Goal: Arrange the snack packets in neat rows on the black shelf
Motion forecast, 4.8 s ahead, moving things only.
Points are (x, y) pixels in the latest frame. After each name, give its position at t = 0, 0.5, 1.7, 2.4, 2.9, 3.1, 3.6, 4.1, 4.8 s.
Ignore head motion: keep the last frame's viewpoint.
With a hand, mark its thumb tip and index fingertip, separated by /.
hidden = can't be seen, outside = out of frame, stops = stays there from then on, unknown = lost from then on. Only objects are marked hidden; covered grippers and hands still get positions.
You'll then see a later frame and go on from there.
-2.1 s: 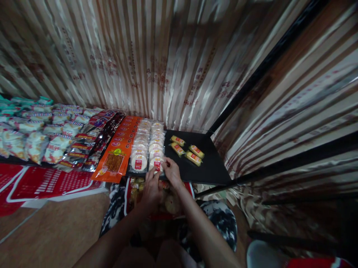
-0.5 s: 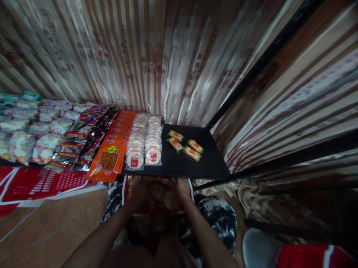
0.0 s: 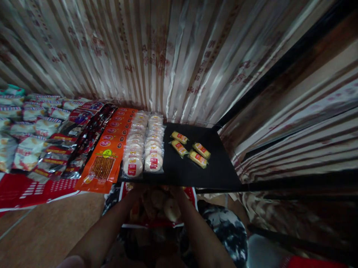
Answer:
round white rice cracker packet with red label: hidden hidden (170, 211) (166, 204) (162, 191) (159, 182) (156, 169) (155, 163) (153, 163)

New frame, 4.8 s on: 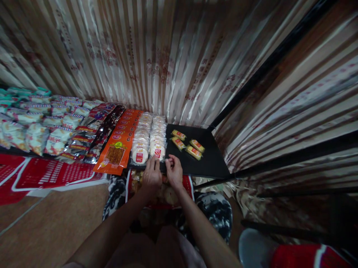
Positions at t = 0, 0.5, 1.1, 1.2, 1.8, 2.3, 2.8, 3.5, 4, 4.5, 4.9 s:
round white rice cracker packet with red label: hidden hidden hidden hidden (145, 172) (136, 162) (135, 157) stops
left hand: (158, 171)/(159, 160) (166, 205)/(169, 195) (163, 201)/(166, 192) (160, 197)/(163, 185) (143, 176)/(143, 172) (134, 168)/(131, 159) (137, 162)/(137, 156) (146, 191)/(152, 187) (156, 198)/(162, 192) (155, 200)/(160, 193) (153, 189)/(155, 180)
right hand: (168, 160)/(169, 156) (173, 194)/(177, 186) (181, 185)/(178, 184) (181, 183)/(177, 183) (153, 171)/(155, 167) (145, 161)/(148, 161) (146, 157)/(147, 157) (162, 179)/(163, 179) (160, 191)/(162, 184) (168, 183)/(164, 185) (160, 177)/(159, 180)

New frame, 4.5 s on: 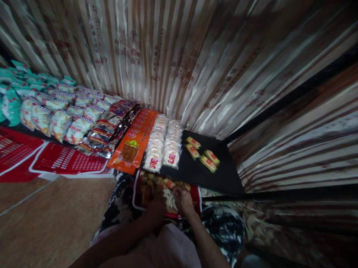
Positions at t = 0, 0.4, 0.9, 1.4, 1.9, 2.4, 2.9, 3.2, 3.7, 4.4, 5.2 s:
round white rice cracker packet with red label: (153, 162) (153, 162) (153, 162) (153, 162) (153, 162) (153, 162) (153, 162) (153, 162) (153, 162) (154, 156) (155, 151)
round white rice cracker packet with red label: (169, 197) (171, 196) (172, 183) (175, 180) (165, 183) (177, 168) (170, 162) (170, 162) (173, 165) (170, 164) (171, 161)
left hand: (163, 207)/(168, 200) (164, 196)/(165, 186) (163, 183)/(164, 182) (176, 190)/(172, 176) (164, 185)/(165, 181) (164, 185)/(167, 174) (160, 169)/(156, 158) (159, 167)/(155, 156) (174, 171)/(175, 162) (161, 164)/(160, 154) (161, 158)/(158, 147)
right hand: (177, 191)/(173, 193) (174, 185)/(172, 188) (176, 183)/(175, 180) (175, 184)/(176, 179) (173, 184)/(175, 178) (183, 172)/(185, 172) (177, 164)/(177, 163) (177, 164)/(178, 163) (181, 165)/(179, 163) (171, 169)/(178, 157) (172, 163)/(180, 152)

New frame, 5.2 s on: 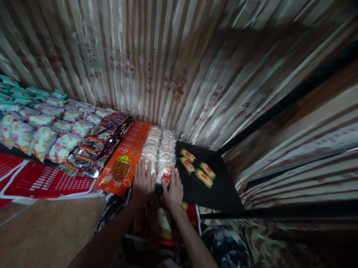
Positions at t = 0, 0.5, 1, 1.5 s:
left hand: (153, 174)/(150, 162) (153, 179)/(150, 166) (152, 183)/(150, 170) (155, 228)/(161, 210)
right hand: (166, 180)/(173, 167) (165, 180)/(173, 169) (170, 183)/(176, 172) (166, 230)/(161, 212)

